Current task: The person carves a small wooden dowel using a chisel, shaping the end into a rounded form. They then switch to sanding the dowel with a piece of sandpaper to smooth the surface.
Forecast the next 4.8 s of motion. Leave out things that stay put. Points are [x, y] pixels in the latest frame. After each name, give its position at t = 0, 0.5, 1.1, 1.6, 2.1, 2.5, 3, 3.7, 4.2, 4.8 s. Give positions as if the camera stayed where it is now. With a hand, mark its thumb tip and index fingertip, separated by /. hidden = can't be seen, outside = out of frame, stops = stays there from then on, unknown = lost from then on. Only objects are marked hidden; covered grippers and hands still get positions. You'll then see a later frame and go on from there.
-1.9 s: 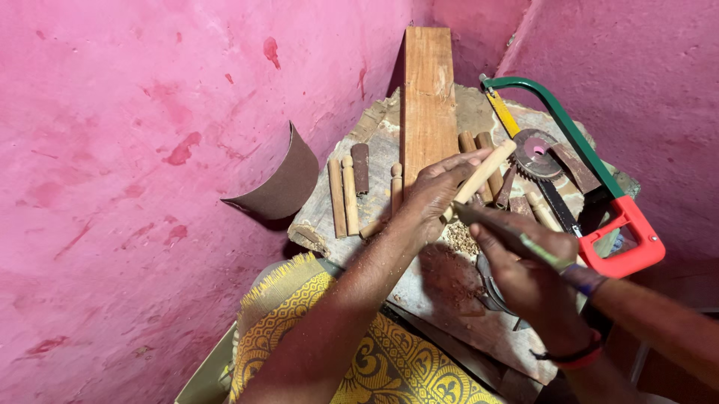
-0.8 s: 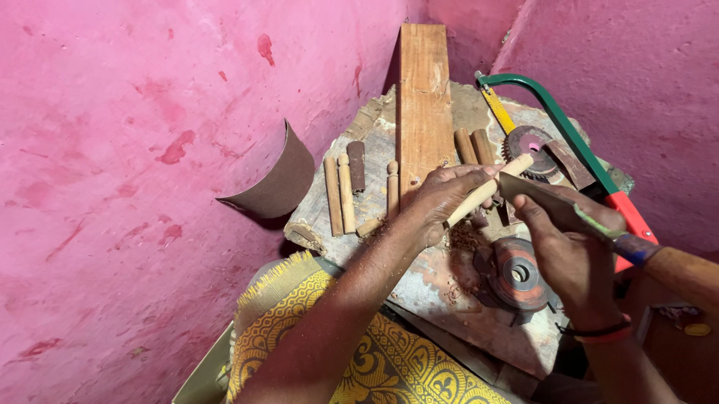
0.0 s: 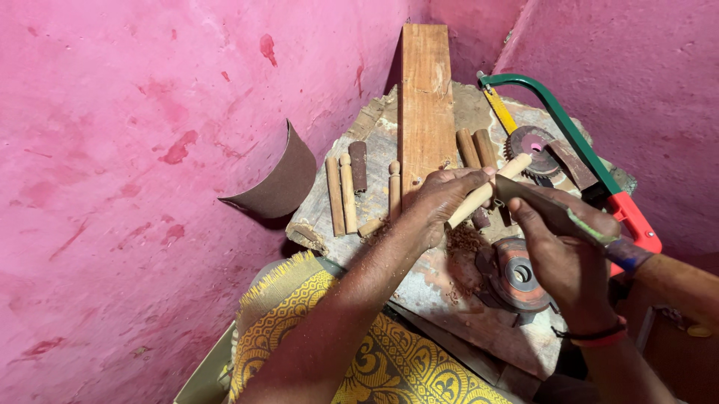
wood-handled chisel: [627, 255] [579, 286] [572, 285] [645, 250] [601, 274] [624, 260] [642, 254] [641, 251] [605, 267] [609, 270]
left hand: [489, 173]/[494, 184] [479, 167]/[490, 169] [480, 171]/[485, 175] [494, 174]/[504, 172] [486, 169]/[492, 164] [496, 177]/[504, 172] [496, 173]/[503, 168] stops
right hand: [516, 204]/[518, 188] [473, 226]/[478, 208] [485, 220]/[489, 207] [535, 197]/[538, 186] [491, 224]/[491, 209] [526, 199]/[526, 184] [532, 196]/[535, 183] [534, 196]/[537, 183] [505, 212]/[510, 200] [514, 207]/[517, 193]

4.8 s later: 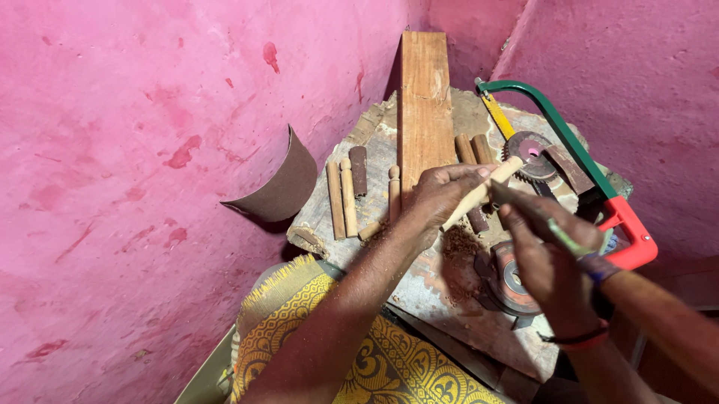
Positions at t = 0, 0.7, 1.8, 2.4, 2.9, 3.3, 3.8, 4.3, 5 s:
pale wooden dowel: [482, 192] [484, 193] [480, 187] [482, 192] [480, 190] [486, 193] [478, 181] [479, 183] [464, 172]
wood-handled chisel: [598, 268] [625, 252] [601, 270] [616, 259] [611, 256] [623, 253] [580, 278] [671, 248] [634, 188]
left hand: [484, 175]/[492, 170] [489, 174]/[497, 174] [478, 170]/[484, 169] [482, 173]/[491, 177] [479, 168]/[489, 183] [492, 175]/[493, 189] [476, 164]/[483, 174] [485, 175]/[491, 168] [465, 150]/[481, 172]
right hand: [506, 209]/[509, 195] [530, 191]/[534, 183] [500, 210]/[503, 197] [523, 195]/[524, 187] [506, 200]/[504, 183] [527, 193]/[530, 179] [494, 213]/[495, 198] [562, 189]/[563, 160] [558, 196]/[546, 199]

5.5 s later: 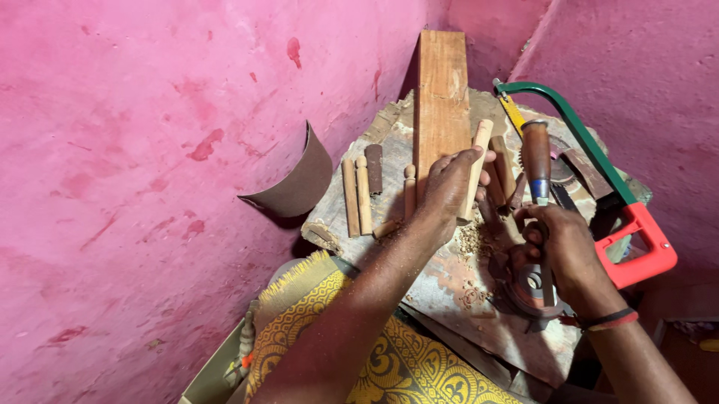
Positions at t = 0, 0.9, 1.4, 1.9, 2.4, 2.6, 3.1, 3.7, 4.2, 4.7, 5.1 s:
pale wooden dowel: [475, 169] [470, 167] [470, 167] [471, 167] [471, 167] [471, 167] [472, 169] [473, 171] [472, 177] [513, 174] [549, 165]
wood-handled chisel: [539, 191] [490, 204] [490, 205] [490, 204] [487, 206] stops
dark rolled sandpaper piece: [374, 168] [374, 168] [374, 168] [374, 168] [374, 168] [374, 168] [374, 168] [374, 168] [374, 168] [374, 168] [389, 165]
left hand: [477, 153]/[494, 158] [472, 146]/[490, 157] [472, 146]/[489, 157] [473, 146]/[489, 158] [472, 145]/[490, 157] [474, 146]/[490, 159] [474, 147]/[490, 158] [475, 149]/[493, 163] [473, 151]/[489, 169] [500, 164]/[492, 175] [394, 174]/[377, 154]
right hand: [535, 210]/[520, 219] [484, 222]/[489, 241] [482, 221]/[486, 236] [480, 224]/[492, 243] [474, 228]/[490, 230] [472, 230]/[490, 233] [472, 233]/[493, 237] [471, 229]/[493, 239] [482, 225]/[502, 228] [520, 194]/[503, 199] [554, 179]/[533, 187]

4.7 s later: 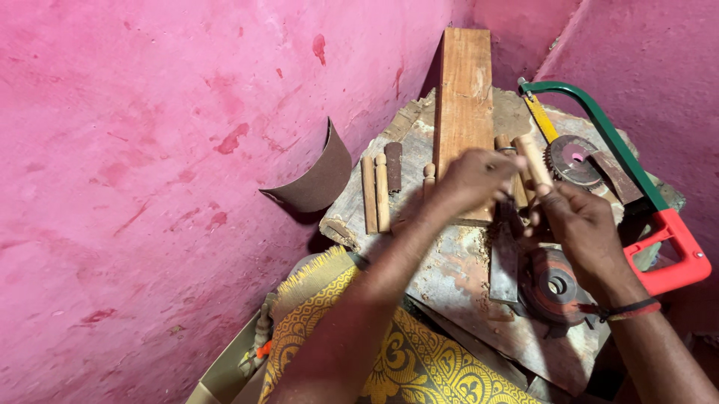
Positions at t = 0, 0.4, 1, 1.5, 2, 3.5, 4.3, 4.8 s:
pale wooden dowel: [537, 172] [574, 163] [571, 163] [550, 166] [528, 175] [498, 226] [482, 183] [373, 197]
dark rolled sandpaper piece: [393, 167] [408, 163] [434, 157] [458, 151] [488, 177] [532, 197] [522, 199] [442, 147]
left hand: [523, 162]/[515, 173] [415, 171]/[398, 150] [416, 175]/[417, 146] [482, 142]/[474, 144] [490, 148]/[505, 142] [507, 175]/[527, 190] [504, 177]/[491, 180] [436, 156]/[422, 147]
right hand: [543, 192]/[526, 197] [579, 177]/[557, 185] [576, 178]/[554, 188] [570, 183]/[540, 191] [532, 203]/[538, 165] [527, 210]/[532, 191] [548, 203]/[540, 200] [571, 223]/[575, 218]

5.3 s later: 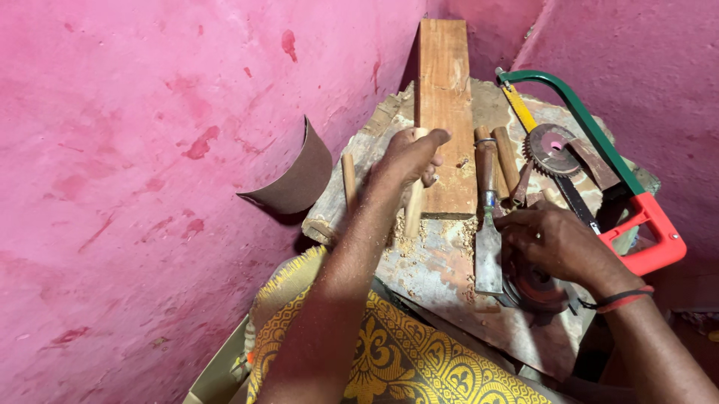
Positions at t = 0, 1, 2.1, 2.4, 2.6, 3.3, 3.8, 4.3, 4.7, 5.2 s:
pale wooden dowel: [416, 185] [385, 121] [409, 148] [416, 154] [422, 156] [482, 202] [495, 219] [520, 214] [513, 211] [502, 212]
dark rolled sandpaper piece: [411, 154] [403, 166] stops
long folded sandpaper strip: [593, 164] [593, 164] [593, 164] [578, 157] [581, 158] [512, 168] [519, 180] [539, 190] [532, 193] [528, 187]
left hand: [447, 134]/[435, 141] [360, 102]/[363, 106] [398, 112]/[418, 118] [401, 116]/[424, 125] [407, 120]/[436, 127] [507, 147]/[517, 174] [514, 168]/[523, 182] [536, 169]/[545, 163] [516, 168]/[533, 164] [504, 170]/[521, 169]
right hand: [512, 238]/[502, 223] [541, 238]/[533, 227] [575, 191]/[584, 178] [572, 194]/[579, 180] [567, 189]/[585, 182] [537, 184]/[535, 158] [533, 189]/[530, 158] [544, 194]/[546, 176] [538, 186]/[541, 174] [514, 209]/[514, 195]

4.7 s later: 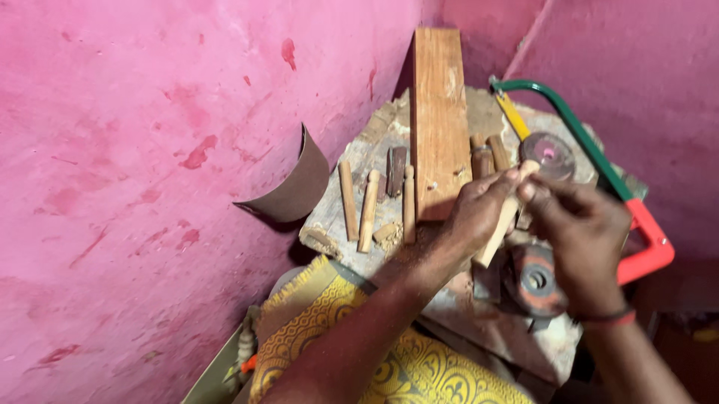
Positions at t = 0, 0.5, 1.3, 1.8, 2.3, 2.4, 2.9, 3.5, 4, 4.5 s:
pale wooden dowel: [504, 215] [494, 217] [497, 212] [502, 214] [467, 188] [455, 184] [469, 189] [483, 202] [502, 208] [487, 190]
long folded sandpaper strip: [527, 202] [524, 197] hidden hidden [600, 203] [577, 199] [526, 247] stops
small folded sandpaper square: [525, 217] [525, 217] [525, 217] [525, 217] [525, 217] [525, 217] [532, 212] [541, 203] [532, 202] [634, 179]
left hand: [508, 173]/[523, 169] [496, 176]/[512, 174] [500, 177]/[519, 179] [505, 183]/[515, 182] [458, 158]/[471, 158] [451, 147]/[468, 157] [469, 154]/[489, 161] [489, 168]/[494, 167] [518, 170]/[527, 168] [492, 159]/[501, 159]
right hand: [529, 192]/[532, 180] [507, 215]/[507, 201] [517, 198]/[522, 188] [530, 181]/[533, 176] [587, 197]/[588, 180] [587, 208]/[588, 189] [530, 219]/[538, 190] [554, 194]/[549, 187] [533, 200]/[539, 175] [653, 174]/[664, 157]

